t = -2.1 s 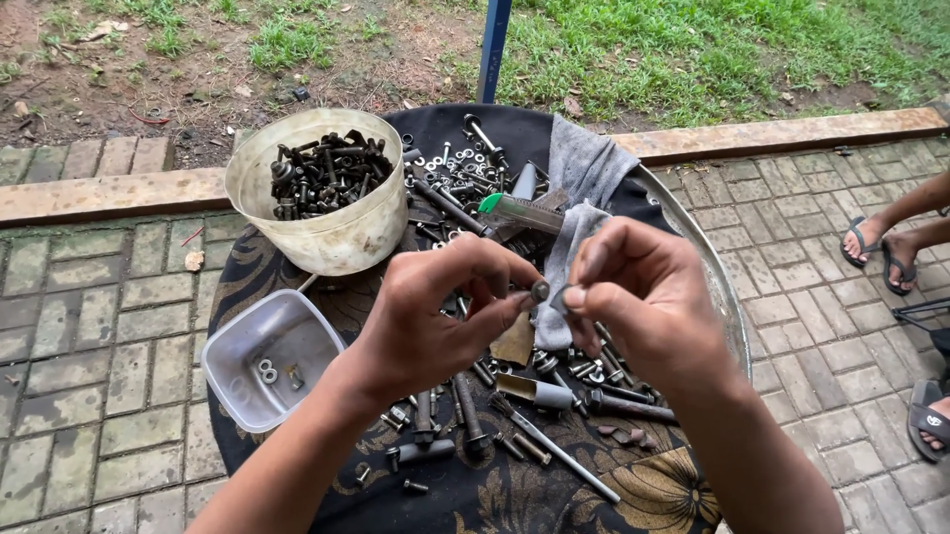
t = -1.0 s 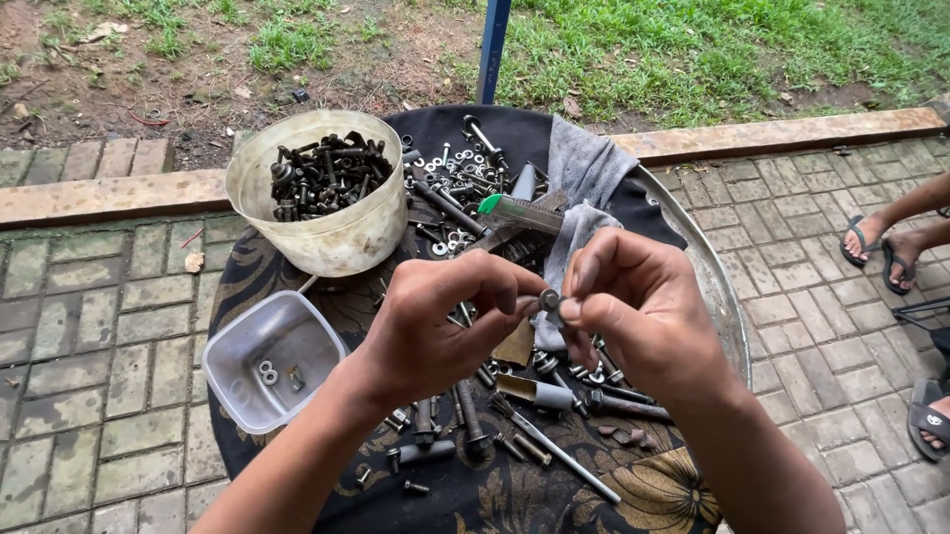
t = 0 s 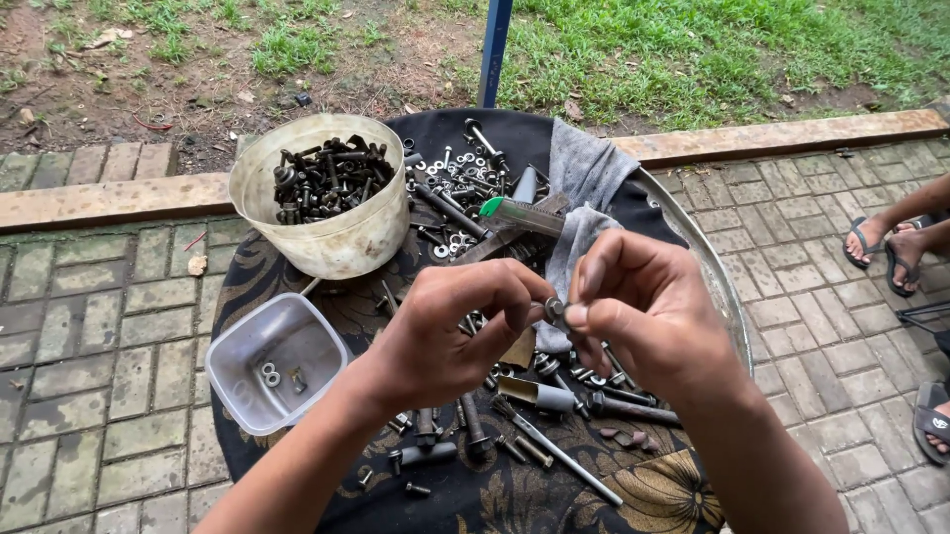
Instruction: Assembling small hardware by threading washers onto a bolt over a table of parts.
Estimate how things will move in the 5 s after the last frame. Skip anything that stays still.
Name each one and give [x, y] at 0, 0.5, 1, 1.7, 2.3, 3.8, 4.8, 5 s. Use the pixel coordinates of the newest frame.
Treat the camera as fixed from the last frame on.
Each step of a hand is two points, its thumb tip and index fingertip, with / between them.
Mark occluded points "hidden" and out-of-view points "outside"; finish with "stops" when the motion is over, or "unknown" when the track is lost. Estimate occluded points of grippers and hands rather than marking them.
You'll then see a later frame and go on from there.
left hand: [537, 314]/[517, 325] [517, 311]/[520, 326] [526, 318]/[532, 330] [527, 321]/[533, 333] [527, 325]/[530, 334] [502, 330]/[530, 327] [529, 322]/[538, 307] [533, 322]/[539, 305]
right hand: [564, 317]/[587, 301] [574, 304]/[598, 284] [568, 318]/[591, 304] [569, 318]/[593, 302] [566, 325]/[588, 313] [560, 321]/[582, 305] [573, 305]/[589, 286] [572, 305]/[587, 288]

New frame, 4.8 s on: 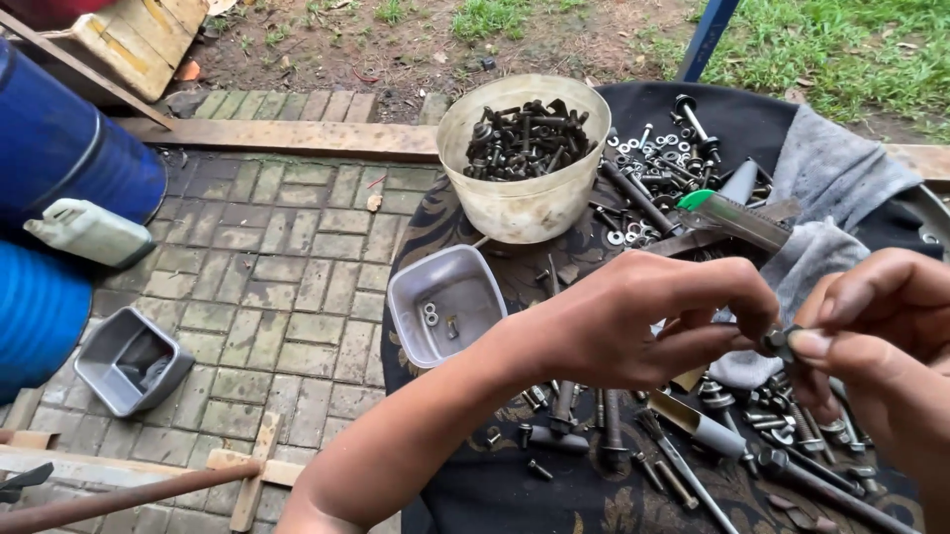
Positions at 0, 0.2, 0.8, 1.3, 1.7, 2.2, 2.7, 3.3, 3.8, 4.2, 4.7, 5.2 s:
small metal bolt: [773, 340] [774, 337] [777, 338] [754, 322] [760, 311] [782, 331] [774, 324] [770, 315] [775, 317] [777, 317] [774, 314] [785, 326]
small dark washer: [787, 344] [787, 342] [788, 336] [760, 327] [773, 320] [780, 322] [786, 323] [777, 317] [782, 315] [794, 313] [809, 310] [796, 321]
left hand: [748, 342]/[767, 329] [750, 344]/[766, 326] [756, 353]/[774, 329] [742, 332]/[742, 312] [733, 319]/[750, 305] [758, 331]/[779, 328] [741, 319]/[763, 327] [735, 313]/[749, 322] [743, 316]/[751, 326] [736, 313]/[760, 319] [732, 314]/[759, 321] [760, 332]/[770, 326]
right hand: [808, 338]/[840, 321] [804, 337]/[834, 322] [803, 325]/[817, 318] [768, 320]/[790, 321] [770, 321]/[793, 320] [785, 329]/[806, 328] [790, 318]/[814, 317] [779, 313]/[804, 316] [785, 307]/[807, 307] [774, 319]/[785, 315] [823, 306]/[833, 310] [809, 313]/[823, 312]

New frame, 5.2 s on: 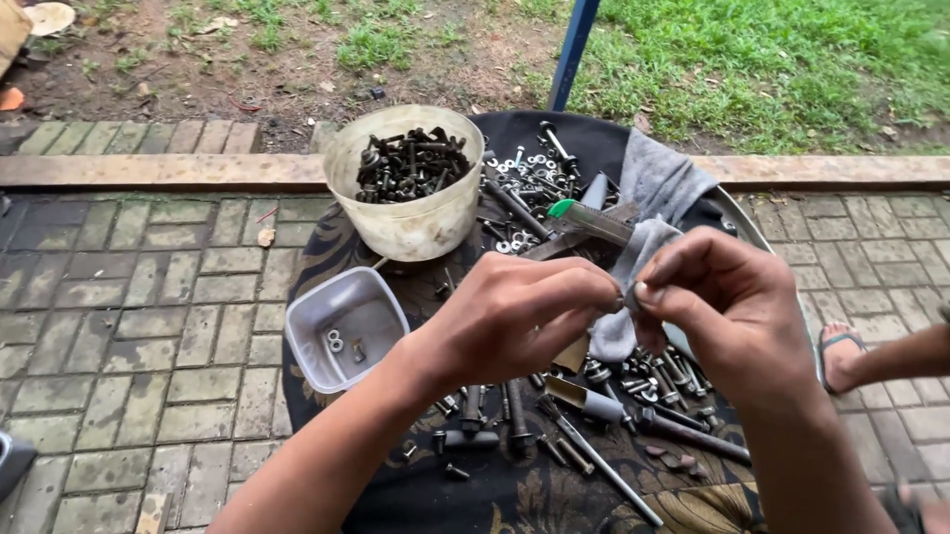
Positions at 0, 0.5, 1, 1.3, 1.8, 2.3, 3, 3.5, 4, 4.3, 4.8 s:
left hand: [607, 309]/[611, 303] [601, 305]/[620, 297] [601, 308]/[620, 302] [607, 309]/[614, 305] [602, 316]/[605, 311] [600, 315]/[601, 305] [606, 323]/[611, 304] [606, 326]/[604, 333] [609, 322]/[619, 292] [609, 319]/[619, 299] [617, 319]/[624, 310]
right hand: [641, 290]/[650, 288] [634, 296]/[641, 290] [628, 306]/[640, 300] [622, 321]/[632, 309] [620, 320]/[638, 313] [625, 313]/[604, 287] [639, 327]/[629, 324] [627, 314]/[626, 313] [655, 293]/[652, 286] [639, 322]/[643, 287] [633, 324]/[638, 307]

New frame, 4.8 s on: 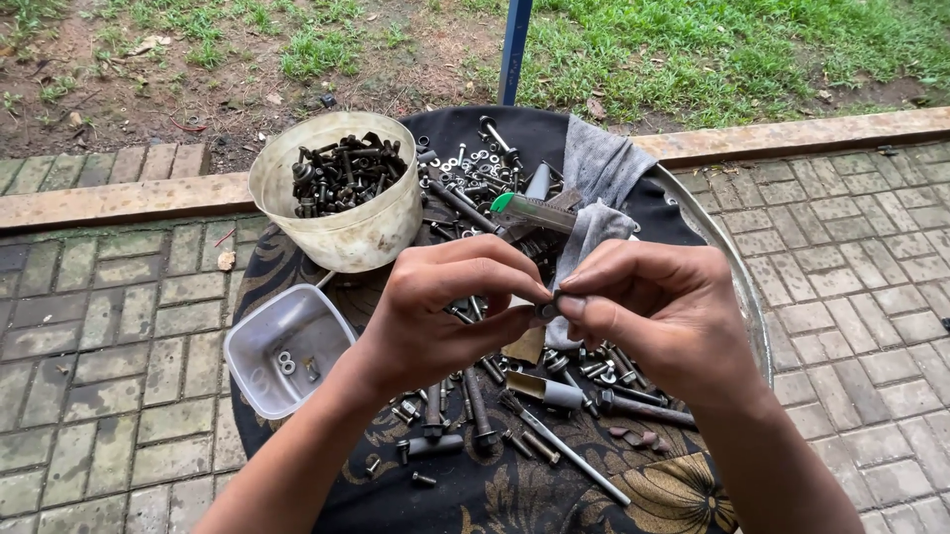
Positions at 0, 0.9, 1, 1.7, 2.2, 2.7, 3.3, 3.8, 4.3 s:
small metal bolt: [548, 310] [541, 287] [544, 291] [549, 288] [552, 285] [551, 284] [551, 284] [539, 283] [530, 278]
small dark washer: [557, 300] [561, 291] [559, 295] [560, 295] [563, 294] [563, 292] [564, 292] [572, 262] hidden
left hand: [544, 311]/[548, 300] [538, 295]/[522, 282] [538, 297]/[523, 288] [534, 296]/[529, 291] [533, 295]/[529, 295] [538, 297]/[516, 288] [539, 295]/[507, 303] [534, 297]/[531, 289] [510, 285]/[516, 263]
right hand: [564, 313]/[567, 295] [564, 287]/[575, 290] [564, 289]/[578, 292] [563, 289]/[581, 293] [567, 283]/[585, 290] [568, 278]/[586, 282] [567, 276]/[584, 280] [576, 257]/[586, 253] [541, 291]/[546, 274]

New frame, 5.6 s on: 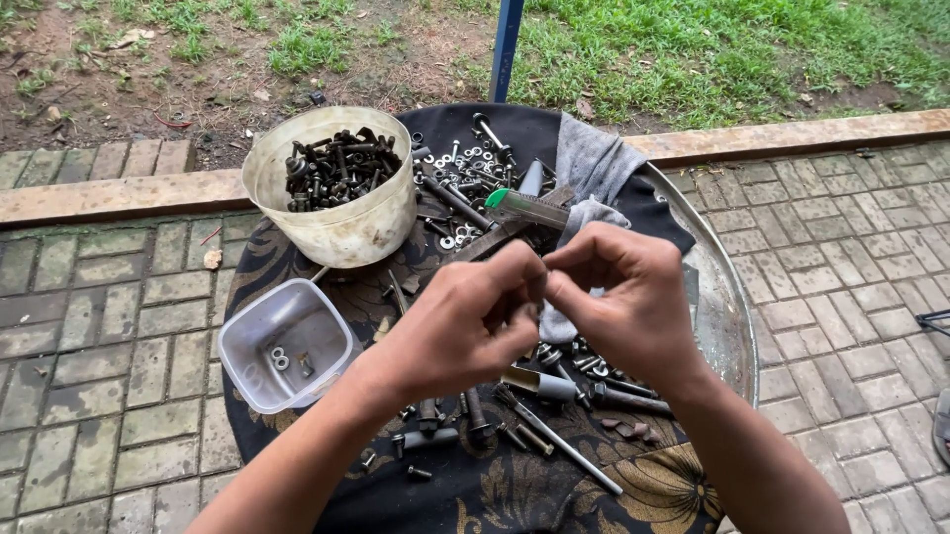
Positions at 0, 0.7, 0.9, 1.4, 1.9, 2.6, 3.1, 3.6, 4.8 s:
small metal bolt: hidden [528, 253] [529, 256] [532, 263] [529, 265] [534, 280] [549, 270] [532, 292] [543, 269]
left hand: [528, 319]/[531, 303] [504, 269]/[511, 268] [498, 242]/[512, 245] [528, 267]/[530, 252] [521, 283]/[527, 288] [524, 284]/[529, 270] [515, 264]/[522, 260] [507, 309]/[521, 312] [527, 271]/[535, 266]
right hand: [531, 275]/[541, 273] [538, 257]/[543, 233] [528, 270]/[537, 242] [541, 277]/[541, 265] [546, 302]/[534, 281] [528, 298]/[531, 288] [549, 279]/[554, 278] [536, 294]/[546, 294] [542, 282]/[554, 278]

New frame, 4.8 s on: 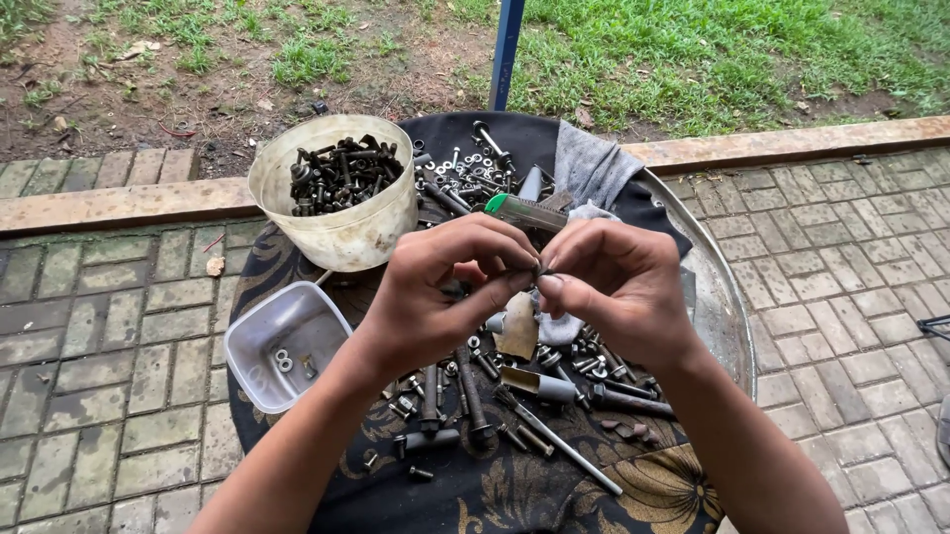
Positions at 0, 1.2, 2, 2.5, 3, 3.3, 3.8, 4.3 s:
right hand: [540, 283]/[551, 279] [542, 280]/[546, 268] [547, 271]/[540, 261] [553, 270]/[543, 262] [549, 280]/[549, 276] [549, 275]/[546, 269] stops

